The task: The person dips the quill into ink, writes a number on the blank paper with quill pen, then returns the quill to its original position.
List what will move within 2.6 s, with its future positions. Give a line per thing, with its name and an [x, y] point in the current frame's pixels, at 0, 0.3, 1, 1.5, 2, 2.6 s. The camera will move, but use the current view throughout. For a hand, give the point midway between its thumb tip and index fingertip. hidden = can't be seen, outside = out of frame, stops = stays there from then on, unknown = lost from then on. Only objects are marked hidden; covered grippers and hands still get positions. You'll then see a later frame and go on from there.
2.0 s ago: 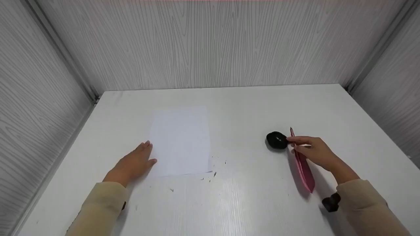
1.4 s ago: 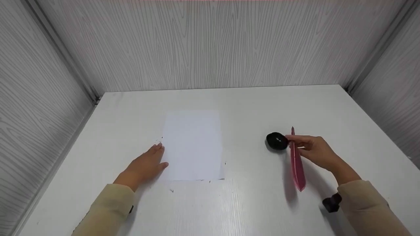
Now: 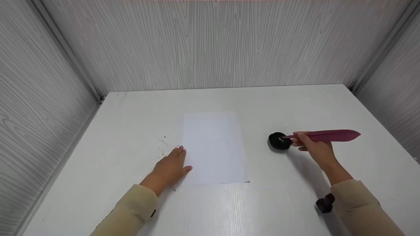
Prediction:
white sheet of paper: [214, 147] [217, 148] [225, 149] [227, 149] stops
maroon feather quill pen: [323, 136] [321, 135] [316, 137] [315, 138] [317, 137] [305, 127]
right hand: [293, 130] [291, 131] [288, 134] [289, 136] [289, 133] [276, 121]

